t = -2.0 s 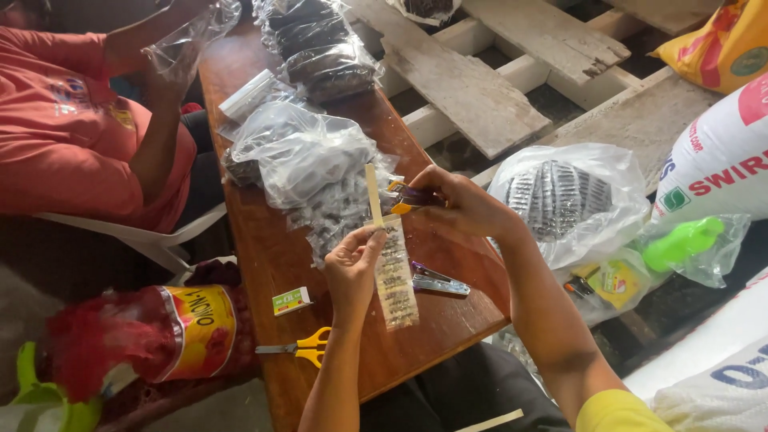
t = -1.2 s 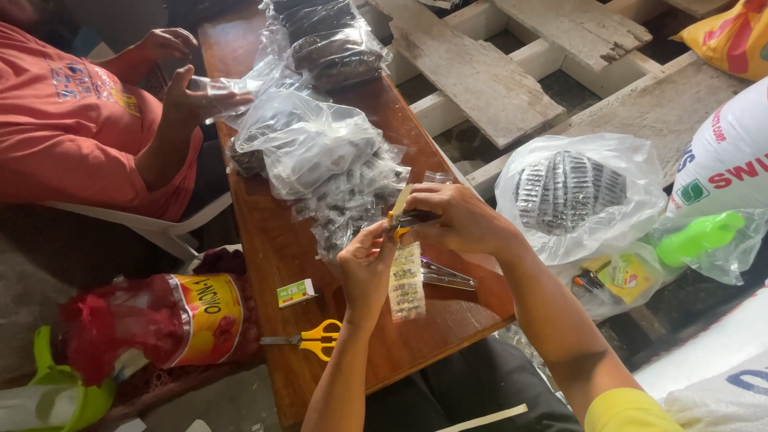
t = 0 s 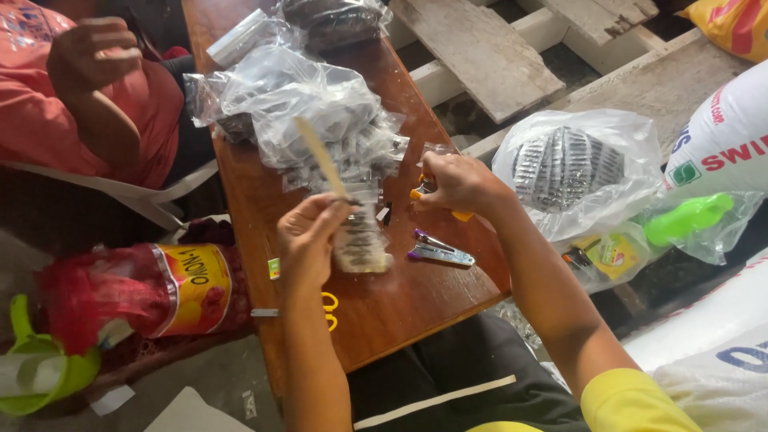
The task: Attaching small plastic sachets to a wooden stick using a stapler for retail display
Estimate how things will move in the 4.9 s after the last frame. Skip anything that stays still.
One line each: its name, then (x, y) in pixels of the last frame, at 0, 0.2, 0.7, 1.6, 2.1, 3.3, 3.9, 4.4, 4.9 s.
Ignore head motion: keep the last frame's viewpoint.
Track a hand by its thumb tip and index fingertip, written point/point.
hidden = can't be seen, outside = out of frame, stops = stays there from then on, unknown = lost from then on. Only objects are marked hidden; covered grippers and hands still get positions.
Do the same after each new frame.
wooden stick with stapled sachets: (350, 216) (304, 237) (273, 261) (303, 246) (348, 227) (396, 236) (395, 238) (404, 238) (401, 235)
orange and black stapler: (432, 194) (434, 206) (443, 214) stops
small clear plastic sachet: hidden hidden hidden (383, 219) (397, 188) (393, 203) (405, 202) (401, 198) (397, 201)
left hand: (345, 203)/(345, 197) (293, 224)/(295, 217) (250, 243)/(261, 238) (290, 236)/(300, 231) (336, 218)/(336, 216) (397, 223)/(392, 212) (392, 208)/(390, 203) (404, 217)/(399, 200) (396, 207)/(392, 196)
right hand: (419, 203)/(428, 180) (408, 208)/(425, 183) (367, 245)/(389, 230) (386, 207)/(383, 205) (405, 177)/(406, 165) (407, 193)/(395, 183) (412, 189)/(412, 193) (398, 184)/(398, 187) (394, 188)/(394, 189)

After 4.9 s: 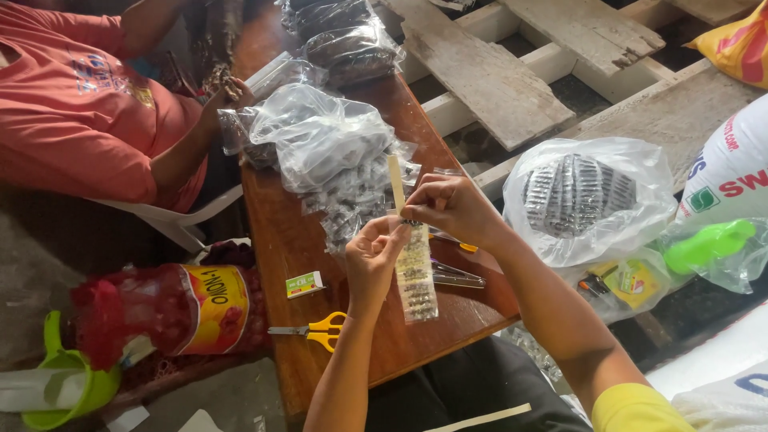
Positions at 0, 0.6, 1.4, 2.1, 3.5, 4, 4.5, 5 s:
wooden stick with stapled sachets: (412, 256) (411, 258) (406, 254) (407, 257) (418, 275) (406, 267) (400, 255) (401, 274)
orange and black stapler: (452, 239) (452, 239) (452, 239) (436, 188) (432, 212) (439, 206) (447, 215) (453, 224)
small clear plastic sachet: (408, 223) (408, 223) (400, 216) (404, 217) hidden (405, 220) (389, 210) hidden
left hand: (407, 229)/(403, 219) (404, 225)/(402, 221) (393, 222)/(394, 222) (402, 224)/(402, 221) (420, 231)/(414, 220) (403, 224)/(402, 228) (384, 214)/(386, 214) (362, 224)/(361, 223)
right hand: (404, 211)/(405, 212) (409, 207)/(407, 206) (429, 230)/(429, 203) (434, 209)/(419, 178) (415, 230)/(410, 220) (433, 221)/(442, 207) (411, 232)/(402, 208) (421, 293)/(407, 249)

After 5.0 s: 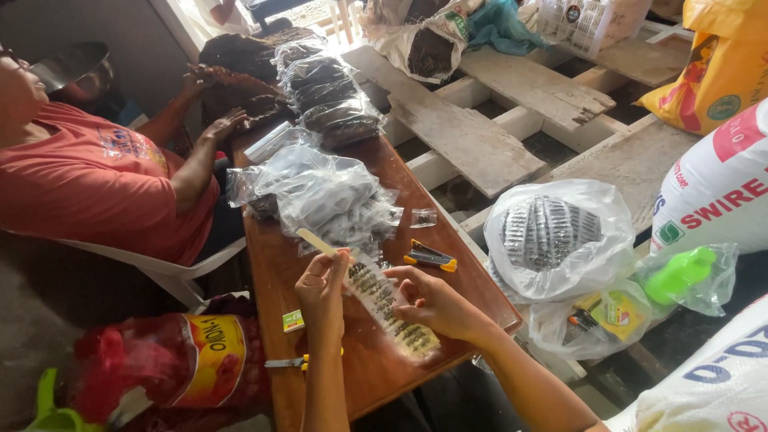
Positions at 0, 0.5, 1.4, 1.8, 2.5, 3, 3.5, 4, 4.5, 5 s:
wooden stick with stapled sachets: (378, 296) (356, 358) (312, 372) (314, 373) (325, 378) (330, 382) (335, 386) outside outside outside
left hand: (343, 253)/(343, 253) (313, 301)/(328, 307) (276, 307)/(292, 311) (278, 308)/(293, 313) (290, 310)/(307, 317) (295, 312)/(313, 321) (304, 315)/(322, 326) (259, 372)/(276, 377) outside (357, 409)/(361, 413)
right hand: (397, 313)/(383, 274) (395, 384)/(363, 363) (371, 396)/(345, 398) (371, 396)/(342, 393) (371, 391)/(344, 375) (368, 387)/(342, 364) (366, 382)/(339, 346) (367, 375)/(349, 351) (339, 404)/(324, 406) (351, 418)/(352, 412)

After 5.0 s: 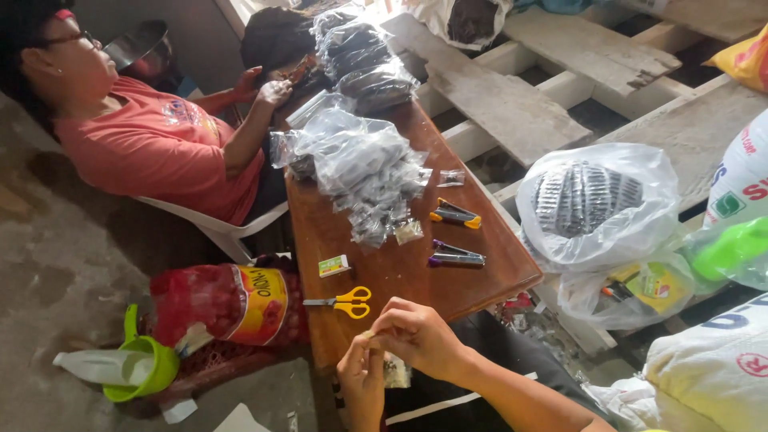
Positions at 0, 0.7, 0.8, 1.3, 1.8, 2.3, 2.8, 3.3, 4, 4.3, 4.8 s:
wooden stick with stapled sachets: (391, 366) (409, 335) (408, 338) (426, 359) (386, 321) (358, 304) stops
left hand: (380, 341)/(384, 345) (432, 350)/(398, 321) (427, 350)/(397, 323) (418, 358)/(417, 358) (347, 295)/(362, 301) (337, 270)/(344, 240) (323, 267)/(337, 249) (332, 264)/(346, 250) (341, 263)/(347, 249) (335, 271)/(344, 251) (331, 270)/(346, 254)
right hand: (373, 341)/(374, 337) (403, 315)/(410, 319) (402, 320)/(410, 323) (410, 336)/(407, 336) (414, 323)/(390, 321) (404, 342)/(391, 306) (402, 327)/(388, 323) (393, 336)/(389, 325) (404, 329)/(395, 313) (417, 327)/(398, 325) (409, 324)/(389, 328)

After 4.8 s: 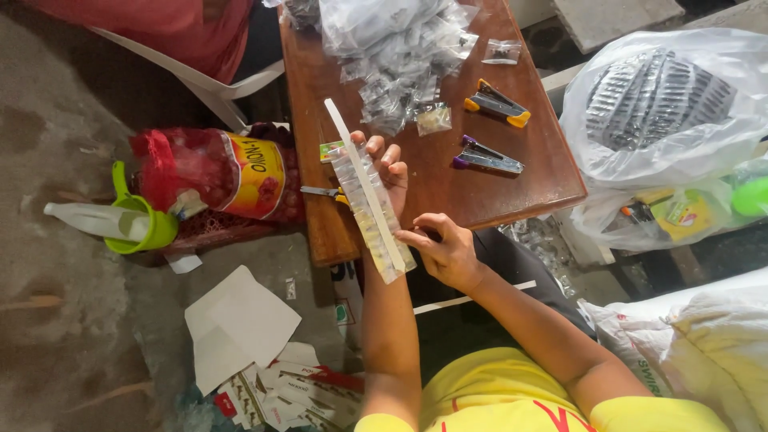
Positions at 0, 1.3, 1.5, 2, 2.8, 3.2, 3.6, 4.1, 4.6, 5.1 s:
wooden stick with stapled sachets: (368, 204) (387, 215) (389, 217) (390, 218) (412, 201) (417, 204) (424, 207) (431, 208) stops
small clear plastic sachet: (433, 120) (433, 120) (433, 120) (433, 120) (434, 119) (434, 117) (428, 148) (430, 160) (427, 162) (433, 160)
left hand: (334, 156)/(353, 138) (350, 150)/(382, 150) (351, 151)/(384, 153) (355, 151)/(387, 153) (378, 154)/(378, 153) (394, 152)/(380, 146) (389, 156)/(410, 154) (425, 163)/(422, 159) (422, 167)/(421, 159) (435, 180)/(397, 137)
right hand: (422, 234)/(398, 235) (425, 223)/(402, 200) (423, 222)/(404, 192) (421, 218)/(403, 185) (433, 121)/(437, 94) (443, 111)/(439, 94) (438, 148)/(430, 137) (445, 145)/(433, 140) (436, 156)/(439, 152) (438, 143)/(438, 145)

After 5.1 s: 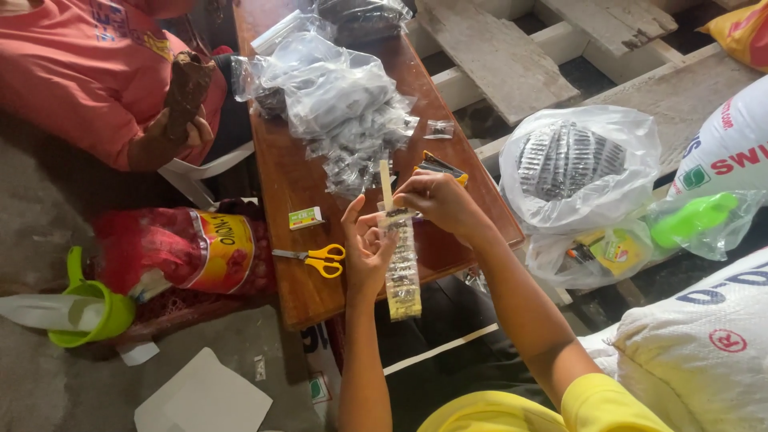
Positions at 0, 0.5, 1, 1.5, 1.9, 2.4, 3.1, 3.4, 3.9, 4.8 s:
wooden stick with stapled sachets: (398, 254) (397, 253) (392, 256) (394, 256) (393, 253) (394, 254) (398, 265) (398, 264) (400, 267) (364, 261)
purple and silver stapler: (443, 212) (443, 212) (443, 212) (443, 212) (443, 212) (425, 208) (398, 225) (395, 224) (401, 224) (446, 209)
left hand: (398, 234)/(362, 200) (373, 232)/(365, 199) (382, 220)/(381, 220) (383, 221)/(380, 216) (384, 222)/(382, 219) (387, 223)/(384, 220) (391, 234)/(389, 223) (388, 236)/(387, 223) (393, 234)/(392, 224) (335, 240)/(336, 253)
right hand: (397, 203)/(397, 203) (391, 202)/(388, 205) (384, 214)/(381, 213) (387, 214)/(383, 212) (425, 199)/(420, 187) (420, 220)/(425, 196) (396, 242)/(392, 221) (387, 240)/(391, 227) (390, 240)/(392, 224) (337, 201)/(338, 179)

